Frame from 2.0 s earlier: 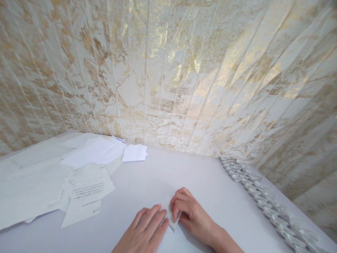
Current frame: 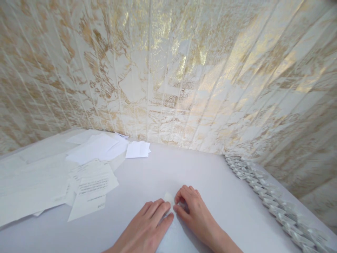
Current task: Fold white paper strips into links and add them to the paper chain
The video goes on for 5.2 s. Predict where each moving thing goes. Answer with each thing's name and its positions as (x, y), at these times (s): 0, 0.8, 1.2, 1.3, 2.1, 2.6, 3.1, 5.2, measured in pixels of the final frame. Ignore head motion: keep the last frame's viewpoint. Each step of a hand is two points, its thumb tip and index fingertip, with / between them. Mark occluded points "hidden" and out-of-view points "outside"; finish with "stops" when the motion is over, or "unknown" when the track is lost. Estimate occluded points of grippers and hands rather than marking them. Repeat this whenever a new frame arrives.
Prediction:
small white paper slip: (169, 201) (171, 209) (165, 211) (165, 210) (171, 209) (171, 207) (172, 208) (170, 216)
left hand: outside/(175, 220) (168, 237)/(174, 217) (154, 211)/(169, 212) (156, 208)/(169, 213) (165, 204)/(167, 211) (165, 204)/(168, 208) (165, 204)/(169, 207) (167, 228)/(171, 222)
right hand: (179, 206)/(177, 207) (181, 212)/(175, 210) (176, 215)/(172, 214) (175, 217)/(172, 214) (179, 210)/(171, 210) (184, 223)/(171, 222) (175, 230)/(172, 223) (192, 223)/(175, 225)

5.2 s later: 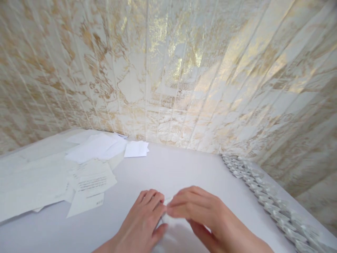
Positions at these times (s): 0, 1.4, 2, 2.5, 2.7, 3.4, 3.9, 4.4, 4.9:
small white paper slip: (166, 213) (162, 207) (159, 205) (160, 205) (164, 204) (161, 213) (158, 213) (159, 208) (159, 206)
left hand: (164, 225)/(167, 219) (160, 206)/(161, 208) (152, 201)/(156, 201) (151, 204)/(167, 194) (155, 204)/(166, 200) (155, 219)/(158, 218) (155, 217)/(156, 216) (151, 212)/(151, 218) (152, 209)/(153, 216)
right hand: (188, 219)/(171, 221) (167, 213)/(161, 209) (168, 203)/(164, 201) (171, 208)/(166, 202) (167, 210)/(166, 206) (170, 211)/(164, 209) (167, 209)/(166, 214) (165, 205)/(168, 209) (165, 203)/(167, 206)

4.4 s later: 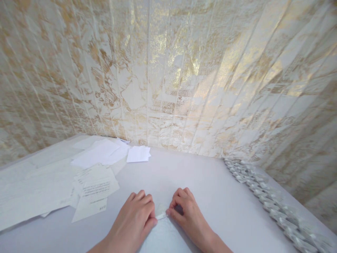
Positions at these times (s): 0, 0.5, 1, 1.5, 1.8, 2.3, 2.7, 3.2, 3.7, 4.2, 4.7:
small white paper slip: (161, 214) (161, 212) (164, 210) (163, 212) (162, 214) (162, 213) (161, 213) (165, 195) (166, 208) (169, 204) (169, 205)
left hand: (154, 218)/(153, 224) (154, 215)/(155, 221) (154, 216)/(161, 213) (150, 219)/(162, 213) (157, 219)/(162, 219) (157, 212)/(161, 220) (158, 211)/(162, 221) (160, 199)/(160, 190) (168, 199)/(164, 204) (171, 205)/(166, 206) (175, 213)/(169, 219)
right hand: (167, 210)/(170, 214) (167, 208)/(169, 212) (166, 215)/(167, 206) (178, 211)/(170, 208) (168, 215)/(162, 218) (167, 215)/(161, 216) (167, 215)/(162, 215) (172, 198)/(171, 204) (165, 212)/(166, 217) (167, 203)/(172, 211) (168, 204)/(172, 213)

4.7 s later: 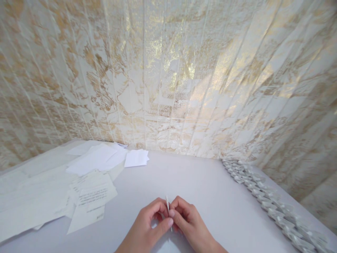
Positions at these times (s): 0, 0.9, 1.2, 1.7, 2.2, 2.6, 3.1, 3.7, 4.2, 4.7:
small white paper slip: (168, 210) (169, 211) (169, 213) (169, 213) (169, 209) (169, 210) (169, 210) (168, 212) (170, 212) (174, 213)
left hand: (175, 218)/(169, 225) (173, 214)/(169, 222) (177, 220)/(169, 226) (176, 219)/(168, 225) (175, 216)/(170, 222) (171, 214)/(166, 218) (169, 209)/(167, 213) (170, 206)/(162, 208) (171, 210)/(165, 210) (177, 227)/(177, 211)
right hand: (168, 209)/(172, 218) (169, 209)/(170, 212) (170, 211)/(170, 212) (170, 211)/(170, 212) (169, 208)/(170, 208) (171, 204)/(169, 209) (172, 203)/(171, 208) (172, 205)/(170, 210) (168, 214)/(168, 212) (175, 217)/(167, 214)

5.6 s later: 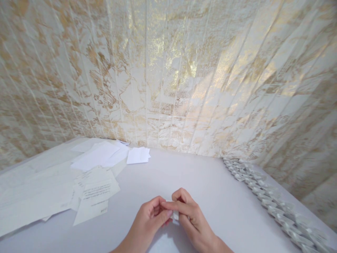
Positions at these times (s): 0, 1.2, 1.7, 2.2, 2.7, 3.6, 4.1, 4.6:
small white paper slip: (175, 214) (178, 207) (174, 205) (171, 207) (172, 204) (171, 205) (171, 205) (169, 201)
left hand: (175, 207)/(171, 214) (174, 207)/(173, 212) (170, 203)/(168, 212) (170, 203)/(168, 210) (169, 203)/(169, 215) (167, 205)/(165, 216) (167, 204)/(164, 211) (166, 199)/(166, 204)
right hand: (176, 207)/(161, 208) (181, 195)/(179, 203) (178, 200)/(176, 204) (176, 201)/(175, 208) (172, 206)/(171, 209) (171, 208)/(168, 210) (171, 207)/(171, 216) (172, 202)/(173, 209)

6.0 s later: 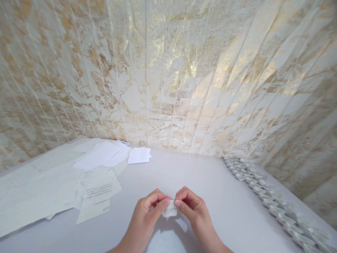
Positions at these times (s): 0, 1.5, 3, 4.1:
left hand: (170, 199)/(170, 211) (163, 210)/(172, 201) (167, 207)/(171, 202) (173, 207)/(167, 213)
right hand: (174, 200)/(177, 208) (169, 206)/(168, 210) (174, 210)/(171, 213) (173, 199)/(176, 208)

